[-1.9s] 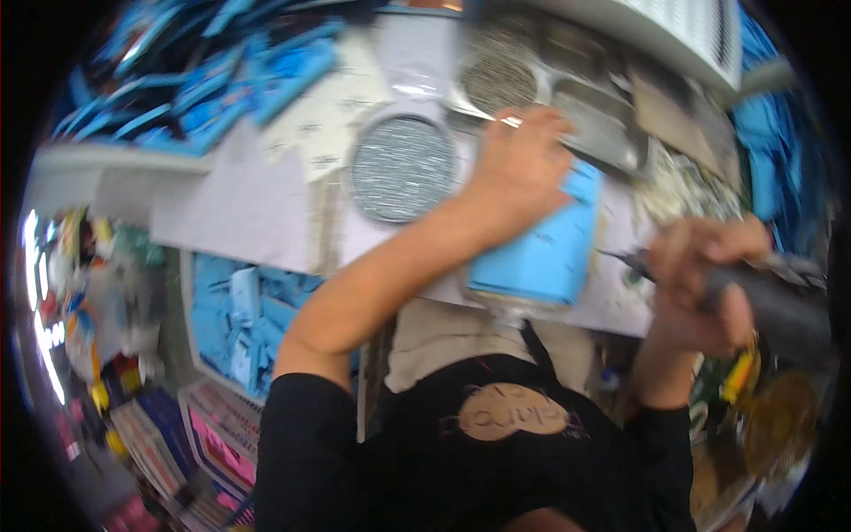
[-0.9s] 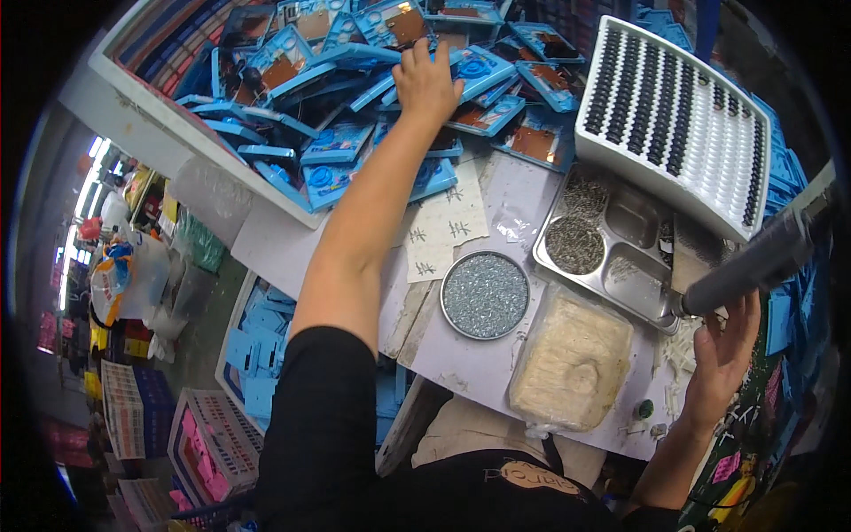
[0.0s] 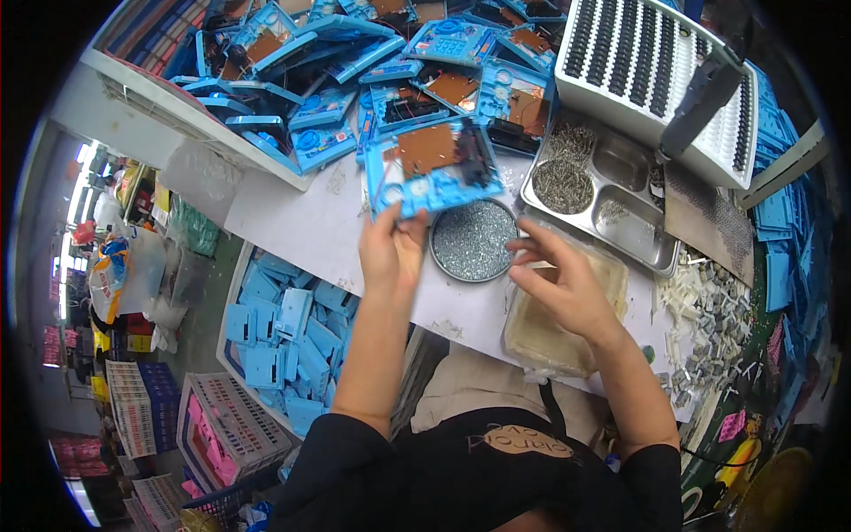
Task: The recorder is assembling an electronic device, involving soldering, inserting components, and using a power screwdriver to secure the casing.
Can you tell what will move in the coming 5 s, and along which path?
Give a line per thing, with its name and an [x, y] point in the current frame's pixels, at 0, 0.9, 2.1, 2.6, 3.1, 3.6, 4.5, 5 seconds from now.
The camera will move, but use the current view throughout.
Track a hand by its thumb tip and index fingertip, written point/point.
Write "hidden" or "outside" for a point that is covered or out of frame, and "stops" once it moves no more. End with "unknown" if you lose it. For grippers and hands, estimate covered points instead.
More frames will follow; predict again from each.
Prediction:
open blue casing with circuit board: [432, 165] [565, 303] [570, 297] [570, 300] [557, 304] [562, 308] [568, 303] [572, 300]
left hand: [395, 206]/[389, 189] [524, 364]/[543, 341] [496, 368]/[511, 348] [480, 414]/[495, 403] [495, 359]/[505, 347] [495, 363]/[507, 349] [503, 358]/[515, 343] [505, 359]/[517, 346]
right hand: [515, 269]/[516, 233] [600, 291]/[615, 304] [529, 369]/[524, 338] [517, 355]/[524, 347] [658, 214]/[659, 206] [725, 62]/[729, 59] [580, 356]/[585, 343] [654, 308]/[661, 307]

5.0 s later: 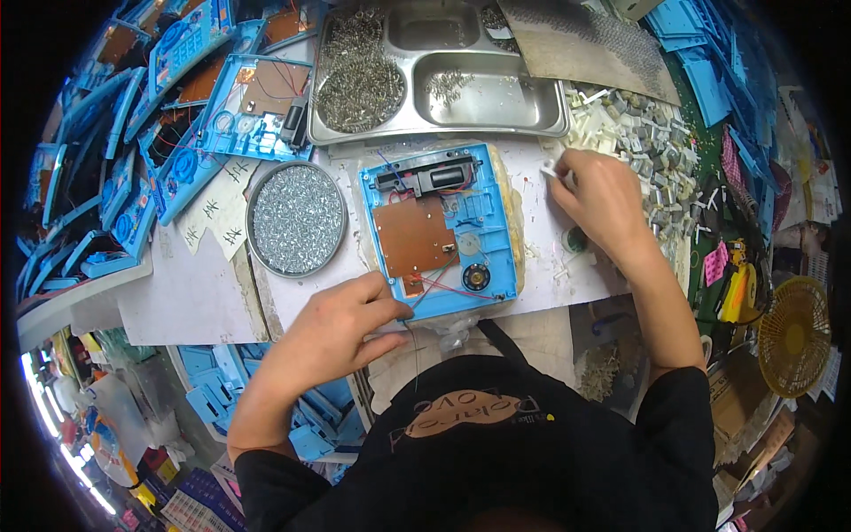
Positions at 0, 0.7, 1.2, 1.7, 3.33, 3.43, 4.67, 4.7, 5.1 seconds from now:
white plastic latch: [556, 174] [619, 219] [514, 281] [567, 291] [582, 269] [578, 270] [495, 247] [490, 246] [476, 243]
small metal spring: hidden hidden [479, 281] [531, 296] [546, 265] [541, 266] [468, 245] [465, 244] hidden
left hand: [400, 336]/[404, 316] [487, 118]/[484, 102] [461, 278]/[478, 275] [478, 240]/[475, 230] [470, 252]/[473, 241] [477, 252]/[477, 240] [433, 234]/[431, 226] [434, 233]/[431, 226] [443, 239]/[436, 235]
right hand: [561, 176]/[571, 170] [620, 235]/[619, 221] [521, 294]/[517, 266] [557, 308]/[561, 276] [573, 286]/[581, 251] [569, 288]/[576, 253] [508, 259]/[503, 236] [506, 258]/[499, 235] [489, 258]/[487, 234]

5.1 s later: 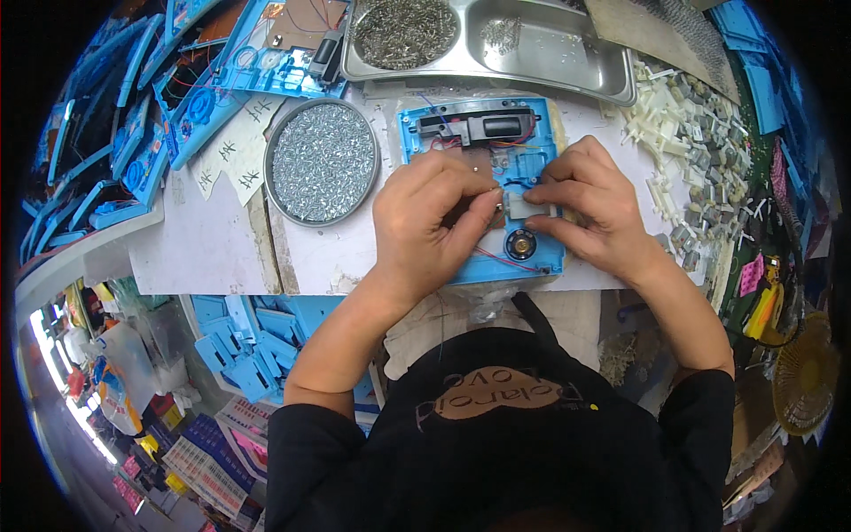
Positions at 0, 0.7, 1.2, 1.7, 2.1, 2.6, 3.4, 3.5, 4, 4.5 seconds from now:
small grey motor: hidden [697, 132] [677, 216] [689, 293] [693, 291] [644, 223] [608, 242] [592, 241] [574, 240] [571, 263]
left hand: [489, 196]/[482, 191] [475, 203]/[476, 192] [652, 227]/[655, 195] [728, 171]/[705, 158] [687, 52]/[669, 39] [753, 128]/[750, 112] [550, 269]/[549, 229] [553, 268]/[550, 228] [550, 277]/[546, 233] [534, 269]/[541, 260]
right hand: [536, 225]/[539, 198] [691, 134]/[694, 115] [667, 231]/[694, 190] [686, 312]/[694, 249] [691, 318]/[691, 252] [644, 240]/[649, 204] [606, 269]/[602, 215] [590, 270]/[581, 210] [573, 269]/[565, 213] [568, 280]/[579, 238]

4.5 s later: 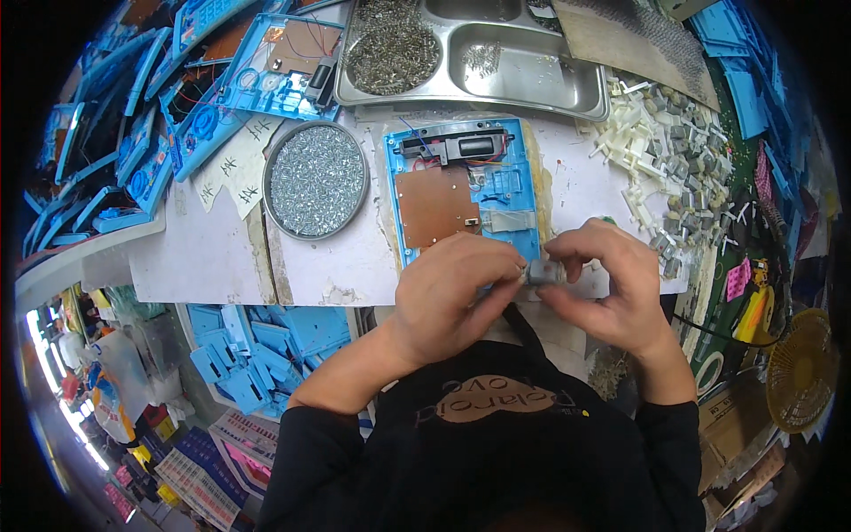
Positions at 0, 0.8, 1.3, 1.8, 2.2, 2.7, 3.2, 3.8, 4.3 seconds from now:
small grey motor: [545, 271] [526, 270] [586, 196] [514, 180] [514, 181] hidden hidden hidden hidden
left hand: [511, 279]/[515, 269] [492, 281]/[493, 266] [484, 193]/[494, 184] [409, 210]/[406, 200] [426, 224]/[428, 209] [414, 216]/[412, 198] [454, 204]/[453, 182] [409, 188]/[401, 191] [433, 198]/[431, 164]
right hand: [544, 288]/[551, 247] [538, 282]/[537, 264] [587, 215]/[595, 180] [527, 195]/[527, 168] [534, 195]/[526, 159] [459, 202]/[444, 184] [472, 197]/[464, 180] [464, 189]/[465, 180] [494, 181]/[501, 174]

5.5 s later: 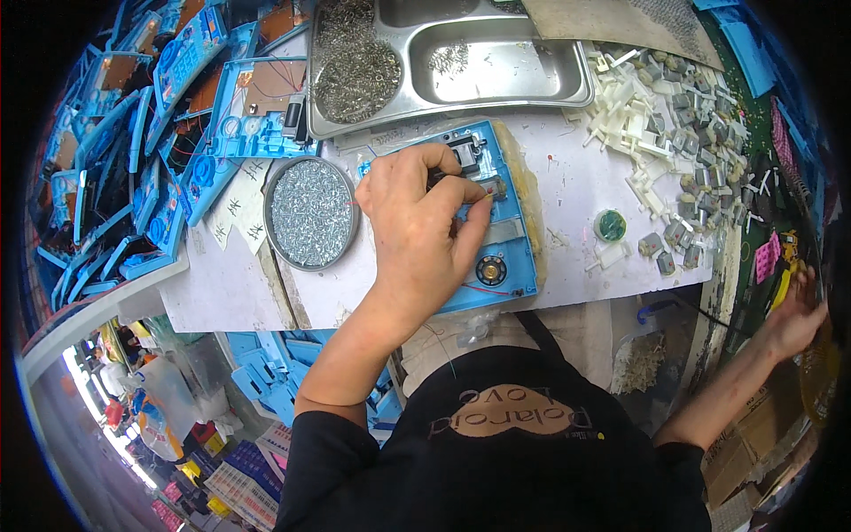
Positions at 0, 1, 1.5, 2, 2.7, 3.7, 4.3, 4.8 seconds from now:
black soldering iron: [787, 259] [592, 271] [580, 279] [584, 277] [593, 277] [606, 272] [607, 264] [595, 257]
left hand: [474, 209]/[471, 200] [474, 213]/[472, 202] [474, 213]/[475, 202] [477, 212]/[473, 200] [477, 211]/[471, 201] [478, 214]/[473, 202] [462, 192]/[472, 178] [472, 198]/[485, 181]
right hand: [823, 301]/[818, 273] [577, 286]/[596, 258] [570, 288]/[578, 271] [570, 284]/[582, 266] [578, 285]/[590, 273] [593, 279]/[608, 266] [592, 271]/[608, 257] [582, 267]/[597, 249]

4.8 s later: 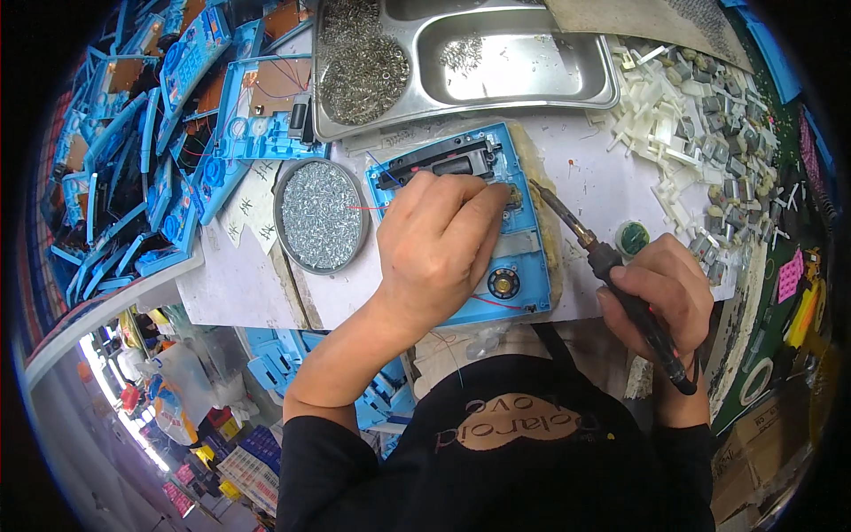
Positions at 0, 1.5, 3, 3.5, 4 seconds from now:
black soldering iron: [616, 277] [594, 279] [601, 278] [614, 277] [615, 276]
right hand: [601, 284]/[618, 270] [584, 285]/[586, 279] [586, 284]/[599, 270] [598, 284]/[613, 269] [602, 286]/[619, 267]

